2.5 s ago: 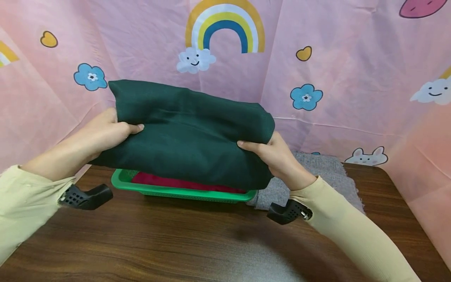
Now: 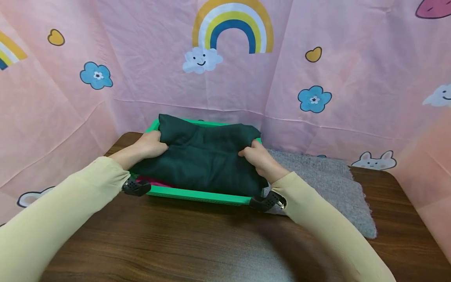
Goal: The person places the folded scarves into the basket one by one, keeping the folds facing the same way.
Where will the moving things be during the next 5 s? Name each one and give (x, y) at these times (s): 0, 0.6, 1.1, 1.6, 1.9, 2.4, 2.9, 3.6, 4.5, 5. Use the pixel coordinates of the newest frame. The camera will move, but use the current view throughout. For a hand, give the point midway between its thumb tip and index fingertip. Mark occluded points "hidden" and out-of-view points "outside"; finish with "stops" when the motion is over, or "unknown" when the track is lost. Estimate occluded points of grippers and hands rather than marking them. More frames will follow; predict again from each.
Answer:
dark green folded scarf: (203, 157) (203, 160) (202, 163) (196, 163) stops
right hand: (235, 147) (238, 144) (240, 142) (236, 150) (237, 158) (234, 170) (229, 173) (238, 178) (265, 185) (277, 188)

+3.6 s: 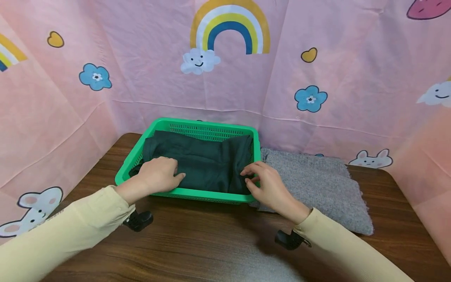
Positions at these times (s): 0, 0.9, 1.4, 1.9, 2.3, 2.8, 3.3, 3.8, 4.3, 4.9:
gray folded wool scarf: (311, 187) (311, 187) (311, 187) (311, 187) (311, 187) (311, 186) (310, 193) (306, 211) (304, 227) (301, 242)
left hand: (170, 178) (215, 187) (234, 201) (258, 219) (274, 210) (275, 203) (273, 213) (274, 224) (273, 234) (272, 258)
right hand: (236, 177) (262, 183) (275, 187) (293, 181) (301, 185) (301, 191) (301, 201) (301, 222) (304, 240) (300, 260)

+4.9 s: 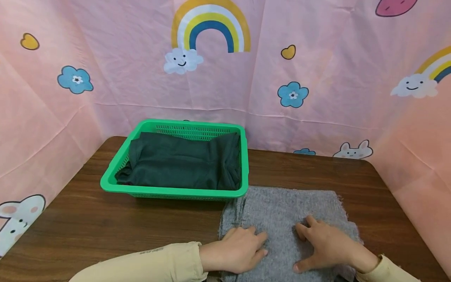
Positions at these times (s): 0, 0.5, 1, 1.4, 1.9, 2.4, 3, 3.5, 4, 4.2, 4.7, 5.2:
gray folded wool scarf: (289, 233) (291, 235) (289, 233) (289, 233) (289, 233) (289, 232) (288, 234) (293, 233) (307, 228) (310, 223) (306, 214) (289, 202)
left hand: (261, 250) (245, 246) (228, 223) (225, 219) (221, 226) (244, 227) (244, 226) (253, 223) (258, 211) (258, 206) (253, 194) (235, 181)
right hand: (288, 250) (297, 243) (311, 231) (331, 233) (340, 241) (320, 240) (318, 244) (324, 239) (342, 234) (346, 228) (343, 216) (321, 205)

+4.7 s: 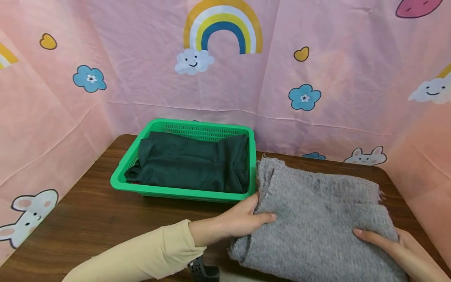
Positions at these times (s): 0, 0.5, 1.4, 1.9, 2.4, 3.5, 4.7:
gray folded wool scarf: (316, 220) (298, 208) (258, 190) (240, 181) (218, 169) (187, 146) (190, 157)
left hand: (261, 197) (243, 184) (210, 169) (193, 162) (172, 150) (142, 126) (144, 138)
right hand: (354, 224) (331, 211) (290, 187) (272, 178) (251, 165) (218, 145) (217, 152)

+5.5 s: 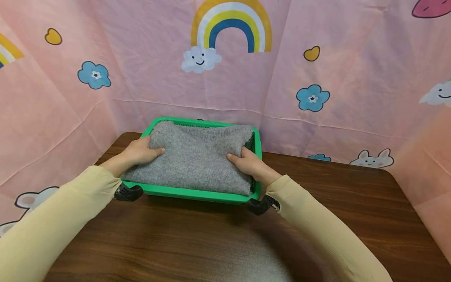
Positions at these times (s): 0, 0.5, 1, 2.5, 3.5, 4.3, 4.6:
left hand: (149, 142) (148, 143) (138, 141) (160, 161) (153, 151) (164, 134) (167, 137)
right hand: (223, 156) (225, 153) (239, 146) (224, 161) (234, 145) (230, 140) (230, 142)

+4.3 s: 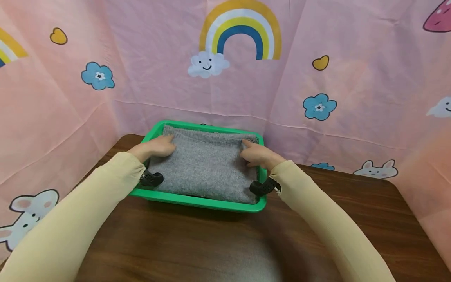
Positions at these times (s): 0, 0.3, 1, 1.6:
right hand: (235, 146) (234, 148) (236, 160) (235, 183)

